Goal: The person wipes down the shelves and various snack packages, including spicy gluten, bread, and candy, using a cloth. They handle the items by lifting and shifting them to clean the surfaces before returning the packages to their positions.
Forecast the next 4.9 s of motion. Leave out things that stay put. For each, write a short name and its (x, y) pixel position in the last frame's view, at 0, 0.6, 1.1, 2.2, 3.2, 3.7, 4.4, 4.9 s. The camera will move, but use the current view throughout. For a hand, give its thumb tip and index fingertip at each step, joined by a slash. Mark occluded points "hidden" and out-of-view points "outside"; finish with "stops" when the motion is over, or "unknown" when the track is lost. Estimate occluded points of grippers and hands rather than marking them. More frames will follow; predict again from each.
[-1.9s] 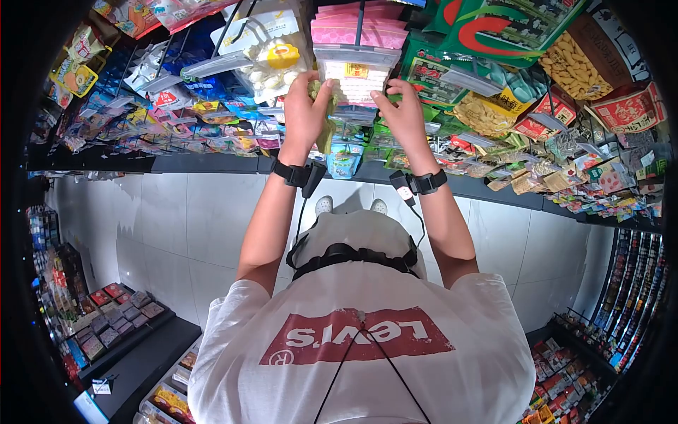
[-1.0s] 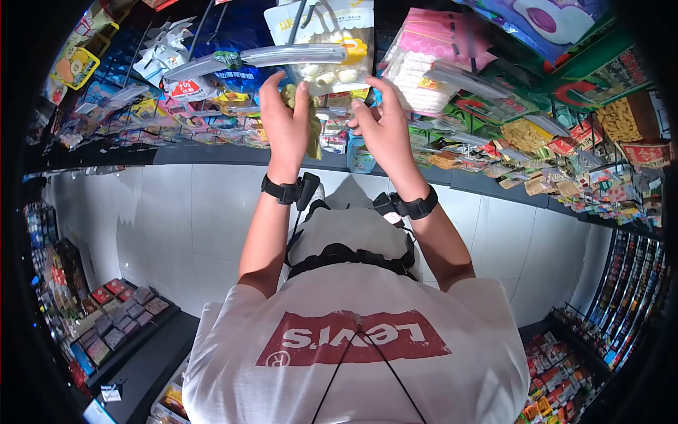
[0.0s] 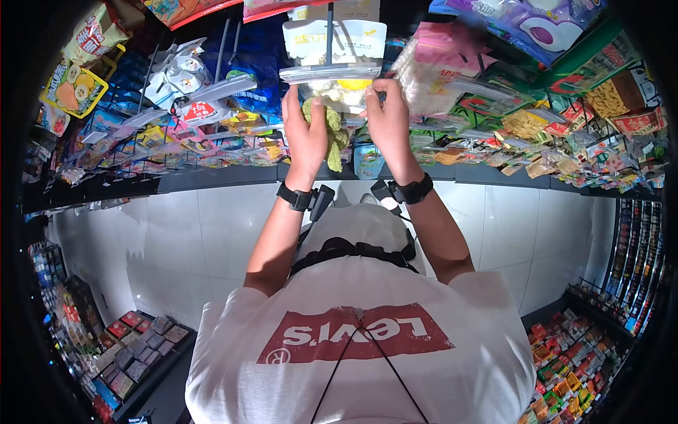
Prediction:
yellow-green cloth: (333, 129) (333, 134) (320, 151) (239, 118) (178, 131) (161, 156) (139, 143) (138, 144)
left hand: (318, 100)/(296, 81) (319, 100)/(300, 81) (312, 125)/(304, 114) (248, 103)/(227, 94) (185, 119)/(175, 113) (163, 138)/(156, 135) (137, 122)/(133, 112) (134, 128)/(131, 120)
right hand: (367, 90)/(372, 86) (371, 83)/(372, 84) (377, 104)/(384, 87) (282, 92)/(295, 84) (210, 109)/(219, 97) (214, 126)/(223, 117) (155, 122)/(163, 105) (159, 115)/(164, 106)

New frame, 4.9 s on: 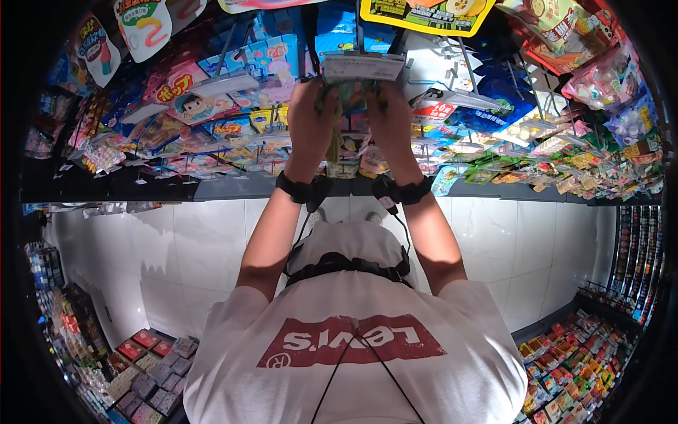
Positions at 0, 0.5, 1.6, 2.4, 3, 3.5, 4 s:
yellow-green cloth: (333, 117) (325, 107) (242, 140) (245, 127) (245, 131) (180, 143) (186, 143)
light blue Peppa Pig candy bag: (257, 69) (257, 69) (257, 69) (251, 72) (250, 69) (237, 69) (237, 69)
left hand: (333, 93)/(326, 80) (334, 90)/(322, 73) (237, 110)/(224, 101) (243, 95)/(232, 85) (242, 93)/(230, 82) (179, 121)/(165, 116) (182, 110)/(173, 102)
right hand: (370, 92)/(375, 84) (364, 85)/(369, 79) (314, 119)/(318, 114) (299, 87)/(304, 80) (300, 79)/(307, 69) (237, 118)/(243, 100) (211, 105)/(225, 101)

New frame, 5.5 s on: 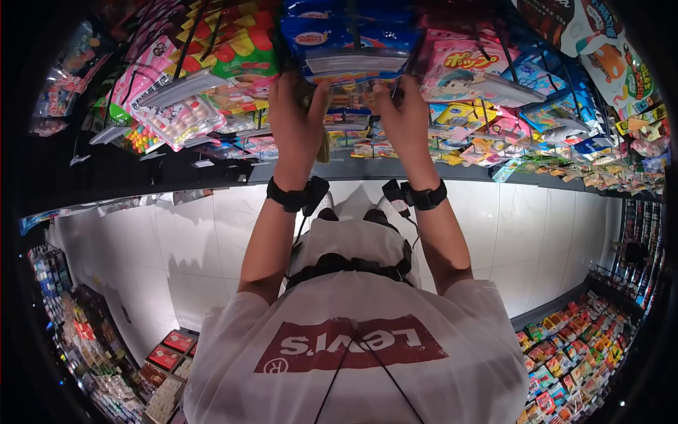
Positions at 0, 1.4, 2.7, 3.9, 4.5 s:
yellow-green cloth: (315, 119) (237, 140) (175, 171) (159, 133) (163, 142)
dark blue candy bag with red logo: (350, 58) (342, 44) stops
left hand: (328, 85)/(301, 75) (223, 104)/(202, 101) (160, 143)/(150, 142) (162, 118)/(153, 110) (163, 123)/(153, 115)
right hand: (375, 88)/(386, 83) (302, 114)/(307, 91) (231, 145)/(237, 134) (195, 106)/(210, 91) (203, 107)/(218, 91)

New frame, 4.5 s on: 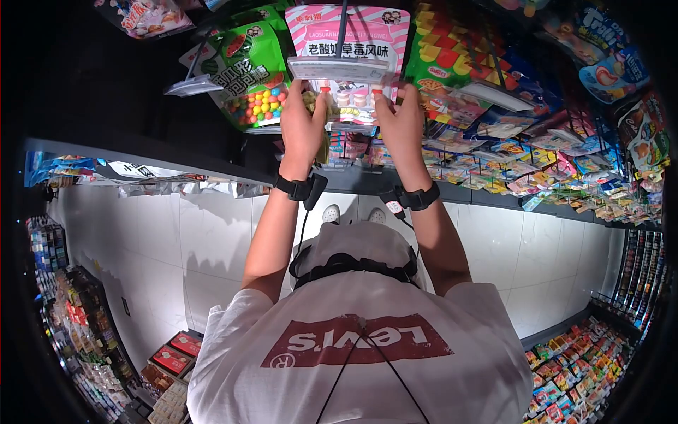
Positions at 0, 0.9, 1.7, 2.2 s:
yellow-green cloth: (315, 117) (249, 138) (239, 136) (304, 201)
green gumball bag: (248, 76) (262, 78) (257, 84) (257, 87)
left hand: (324, 95)/(306, 80) (236, 107)/(204, 103) (242, 116)/(217, 98) (311, 170)/(309, 161)
right hand: (377, 97)/(395, 88) (299, 111)/(307, 94) (283, 110)/(295, 94) (370, 185)/(377, 175)

